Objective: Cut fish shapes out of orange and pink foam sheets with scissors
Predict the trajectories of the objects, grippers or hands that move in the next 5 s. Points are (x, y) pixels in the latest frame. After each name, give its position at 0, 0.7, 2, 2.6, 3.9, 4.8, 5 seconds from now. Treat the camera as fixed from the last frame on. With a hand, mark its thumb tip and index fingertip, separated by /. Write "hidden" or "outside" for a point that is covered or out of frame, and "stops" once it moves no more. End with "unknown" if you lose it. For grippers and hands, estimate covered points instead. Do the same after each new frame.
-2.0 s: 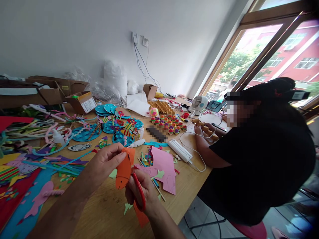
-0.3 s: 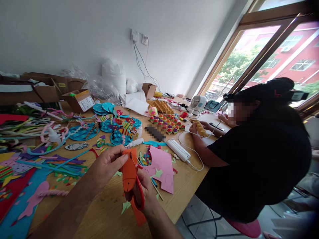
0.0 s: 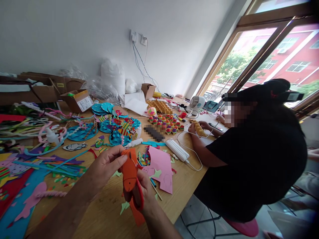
red-handled scissors: (139, 188) (139, 190) (141, 192) (141, 195) (140, 191) (134, 190) (134, 191)
orange fish cutout: (130, 171) (130, 172) (136, 171) (134, 172) (129, 182) (116, 191) (115, 191)
left hand: (129, 155)/(128, 163) (128, 153)/(126, 162) (130, 155)/(130, 164) (129, 156)/(128, 165) (129, 159)/(127, 169) (122, 168)/(117, 177) (122, 168)/(116, 177)
right hand: (130, 173)/(116, 183) (128, 173)/(122, 191) (131, 174)/(119, 187) (130, 176)/(128, 191) (131, 177)/(120, 188) (121, 188)/(133, 197) (121, 189)/(132, 198)

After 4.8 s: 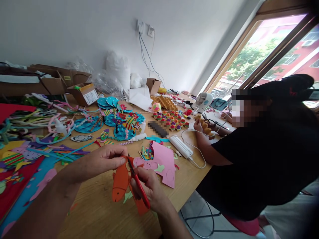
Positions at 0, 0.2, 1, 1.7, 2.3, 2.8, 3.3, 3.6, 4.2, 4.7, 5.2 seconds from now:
red-handled scissors: (138, 182) (138, 183) (141, 179) (140, 180) (141, 179) (141, 159) (127, 166) (129, 168) (131, 168) stops
orange fish cutout: (121, 181) (120, 181) (120, 173) (118, 174) (115, 166) (124, 137) (104, 142) (106, 143) (108, 144) stops
left hand: (127, 160)/(122, 168) (127, 161)/(121, 168) (133, 152)/(132, 161) (131, 155)/(130, 164) (131, 150)/(127, 159) (132, 153)/(131, 146) (121, 137)/(121, 135) (122, 139)/(123, 139) (124, 142)/(123, 145) (127, 141)/(125, 150) (126, 142)/(126, 147)
right hand: (126, 179)/(136, 189) (126, 180)/(136, 189) (128, 175)/(137, 184) (127, 177)/(138, 186) (129, 174)/(138, 185) (139, 148)/(130, 166) (120, 157)/(119, 177) (123, 159)/(120, 177) (125, 160)/(123, 174) (128, 160)/(124, 175) (127, 161)/(126, 175)

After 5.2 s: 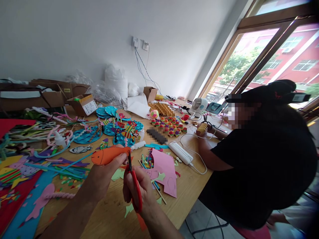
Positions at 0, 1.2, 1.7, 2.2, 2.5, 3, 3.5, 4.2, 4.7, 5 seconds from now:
red-handled scissors: (133, 179) (133, 183) (135, 183) (136, 185) (136, 183) (137, 185) (139, 185) (140, 187) stops
orange fish cutout: (109, 155) (111, 149) (111, 150) (112, 162) (115, 171) (117, 178) (123, 177) (123, 179) (121, 180) (118, 184)
left hand: (126, 152)/(126, 157) (124, 155)/(121, 162) (123, 151)/(120, 158) (121, 154)/(121, 151) (125, 160)/(126, 159) (128, 158)/(125, 167) (130, 158)/(127, 167) (129, 159)/(126, 168) (127, 160)/(125, 169) (125, 164)/(123, 171)
right hand: (127, 171)/(127, 185) (121, 177)/(129, 191) (123, 180)/(132, 189) (123, 178)/(131, 191) (128, 177)/(131, 192) (129, 178)/(129, 193) (131, 176)/(129, 196) (132, 179)/(130, 195) (131, 180)/(130, 195) (130, 183)/(131, 196)

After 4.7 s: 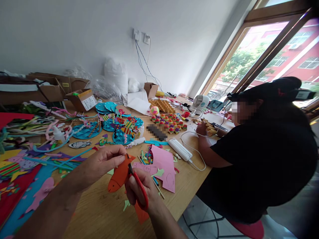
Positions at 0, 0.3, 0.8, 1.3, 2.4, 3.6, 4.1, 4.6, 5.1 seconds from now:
red-handled scissors: (138, 182) (137, 184) (138, 188) (140, 190) (144, 188) (160, 170) (154, 186) (154, 191) (173, 167)
orange fish cutout: (120, 175) (116, 179) (111, 187) (110, 189) (110, 189) hidden (106, 174) stops
orange sheet with fish outline: (141, 214) (141, 214) (141, 214) (141, 214) (141, 214) (141, 214) (141, 214) (145, 199) (157, 166)
curved orange scrap: hidden hidden hidden hidden (130, 185) (130, 185) (132, 184) (133, 188) (140, 206)
left hand: (126, 155)/(124, 164) (124, 159)/(121, 166) (123, 165)/(118, 171) (127, 166)/(119, 173) (127, 170)/(119, 175) (118, 168)/(124, 166) (126, 188)/(129, 185) (127, 189)/(129, 194) (144, 184)/(143, 192)
right hand: (129, 175)/(129, 190) (129, 178)/(130, 191) (124, 185)/(134, 195) (127, 190)/(136, 197) (134, 187)/(143, 199) (160, 161)/(153, 175) (157, 193)/(157, 189) (156, 195)/(155, 193) (162, 171)/(167, 169)

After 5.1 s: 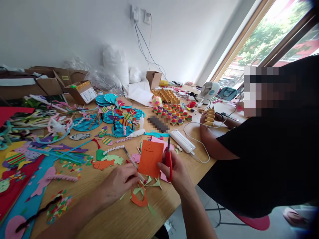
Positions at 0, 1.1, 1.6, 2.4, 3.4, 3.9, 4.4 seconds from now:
red-handled scissors: (169, 160) (134, 129) (124, 114) (121, 128) (110, 162) (112, 159) (114, 159)
orange sheet with fish outline: (151, 159) (107, 151) (93, 107) (81, 124) hidden hidden hidden
left hand: (138, 176)/(137, 183) (109, 148)/(110, 151) (87, 114)/(97, 110) (97, 130)/(104, 121) unknown
right hand: (157, 164)/(162, 161) (119, 138)/(128, 132) (108, 110)/(118, 112) (101, 126)/(112, 123) (101, 154)/(104, 164) (98, 151)/(105, 165) (102, 152)/(109, 167)

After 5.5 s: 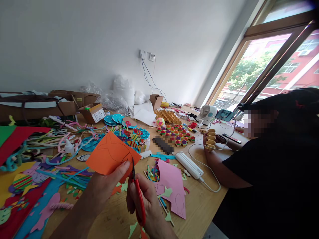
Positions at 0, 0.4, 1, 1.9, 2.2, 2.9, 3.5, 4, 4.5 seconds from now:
orange sheet with fish outline: (113, 155) (114, 156) (116, 157) (118, 158) (119, 159) (119, 160) (121, 160) stops
right hand: (130, 178)/(129, 196) (129, 179)/(130, 198) (130, 178)/(131, 197) (129, 182)/(133, 201) (131, 182)/(132, 199) (129, 184)/(134, 201) (130, 183)/(134, 200) (133, 181)/(134, 199) (135, 181)/(135, 197)

